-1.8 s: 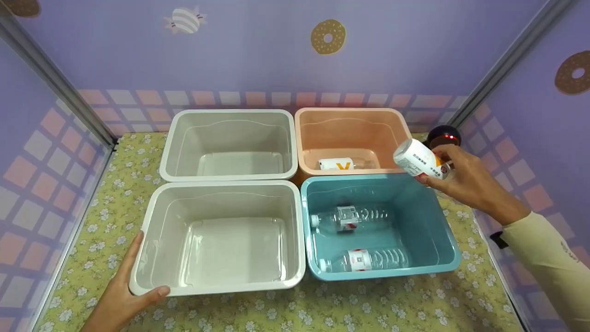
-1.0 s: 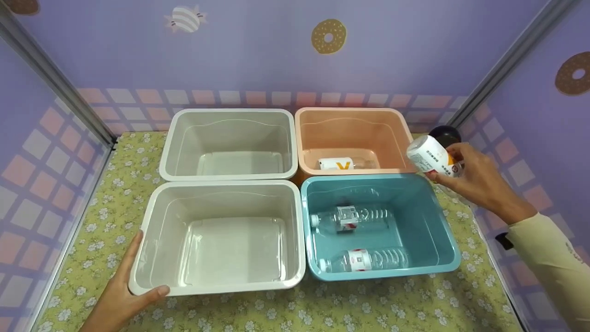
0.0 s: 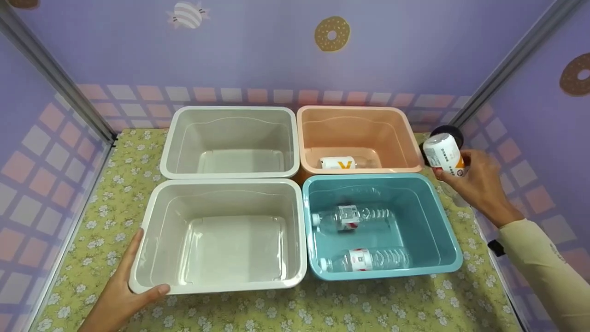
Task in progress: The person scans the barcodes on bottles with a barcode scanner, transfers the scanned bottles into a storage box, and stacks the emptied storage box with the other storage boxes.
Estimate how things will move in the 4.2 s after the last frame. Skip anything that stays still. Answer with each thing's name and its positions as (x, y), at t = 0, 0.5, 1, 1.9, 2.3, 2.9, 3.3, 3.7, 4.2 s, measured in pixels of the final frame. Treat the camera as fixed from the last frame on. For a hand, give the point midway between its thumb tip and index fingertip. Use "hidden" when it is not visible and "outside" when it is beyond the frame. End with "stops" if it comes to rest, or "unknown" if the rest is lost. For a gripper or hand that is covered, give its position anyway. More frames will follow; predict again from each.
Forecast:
bottle with white and orange V label: (449, 161) (448, 167) (451, 170) (457, 171) (460, 170) (459, 168) (461, 167) (460, 164) (459, 160)
right hand: (442, 161) (441, 165) (446, 168) (455, 171) (458, 171) (458, 169) (459, 167) (458, 163) (456, 158)

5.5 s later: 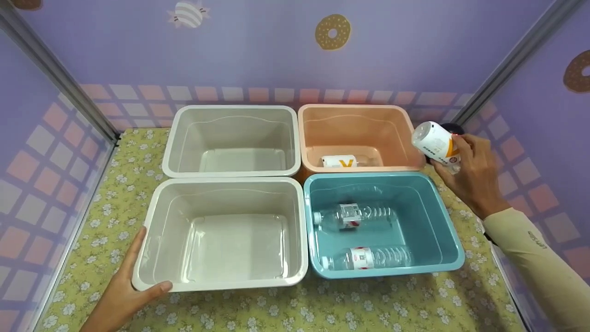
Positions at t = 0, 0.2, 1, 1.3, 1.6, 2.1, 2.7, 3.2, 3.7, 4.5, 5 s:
bottle with white and orange V label: (445, 149) (438, 148) (420, 149) (414, 148) (410, 148) (398, 146) (384, 145) (376, 146) (371, 144) (367, 148) (358, 152)
right hand: (441, 147) (434, 148) (415, 148) (409, 147) (405, 146) (393, 145) (379, 146) (370, 145) (364, 145) (360, 148) (355, 148)

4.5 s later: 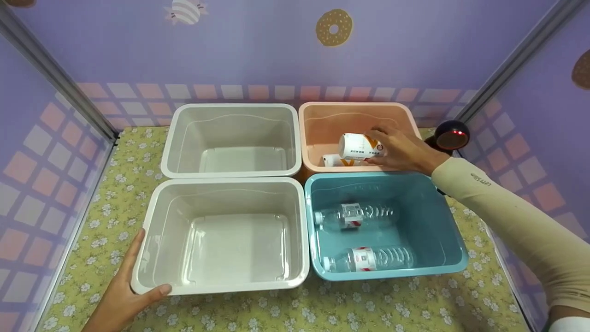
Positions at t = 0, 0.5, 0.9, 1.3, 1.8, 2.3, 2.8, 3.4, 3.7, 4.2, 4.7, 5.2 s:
bottle with white and orange V label: (369, 148) (360, 152) (346, 157) stops
right hand: (362, 147) (357, 147) (358, 146) (359, 154) (363, 160) (362, 171) (359, 183) (353, 201) (350, 206) (348, 215) stops

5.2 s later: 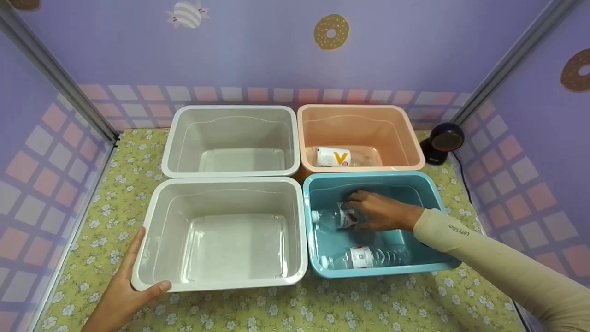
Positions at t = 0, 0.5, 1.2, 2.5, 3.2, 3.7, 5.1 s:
clear water bottle with red and white label: (351, 216) (353, 227) (351, 227) (364, 201) (372, 190) (379, 177) (406, 161)
right hand: (344, 218) (343, 224) (341, 225) (361, 198) (372, 190) (379, 176) (408, 162)

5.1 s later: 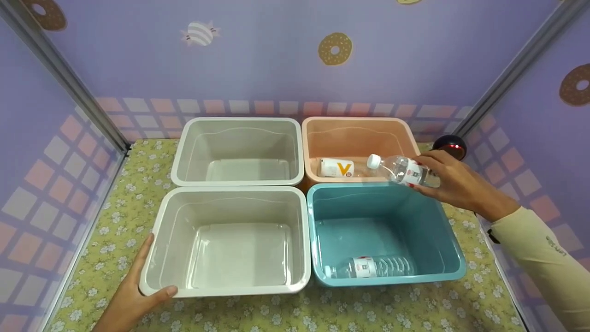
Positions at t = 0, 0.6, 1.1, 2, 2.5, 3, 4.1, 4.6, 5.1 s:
clear water bottle with red and white label: (407, 172) (416, 168) (429, 165) (439, 166) (445, 167) (451, 168) (454, 175) stops
right hand: (410, 173) (419, 169) (431, 166) (440, 168) (447, 170) (452, 172) (454, 180) stops

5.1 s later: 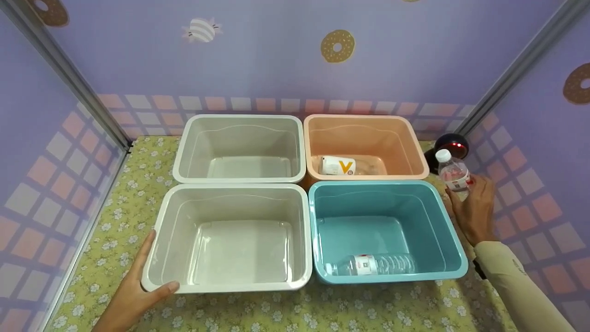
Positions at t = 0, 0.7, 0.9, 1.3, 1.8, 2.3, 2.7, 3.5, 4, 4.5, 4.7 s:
clear water bottle with red and white label: (455, 175) (457, 172) (458, 170) (459, 162) (453, 156) (443, 152) (431, 150) (407, 147) (389, 147) (375, 146) (366, 147)
right hand: (455, 180) (456, 175) (457, 172) (458, 164) (453, 158) (444, 153) (432, 151) (410, 148) (392, 148) (377, 148) (370, 148)

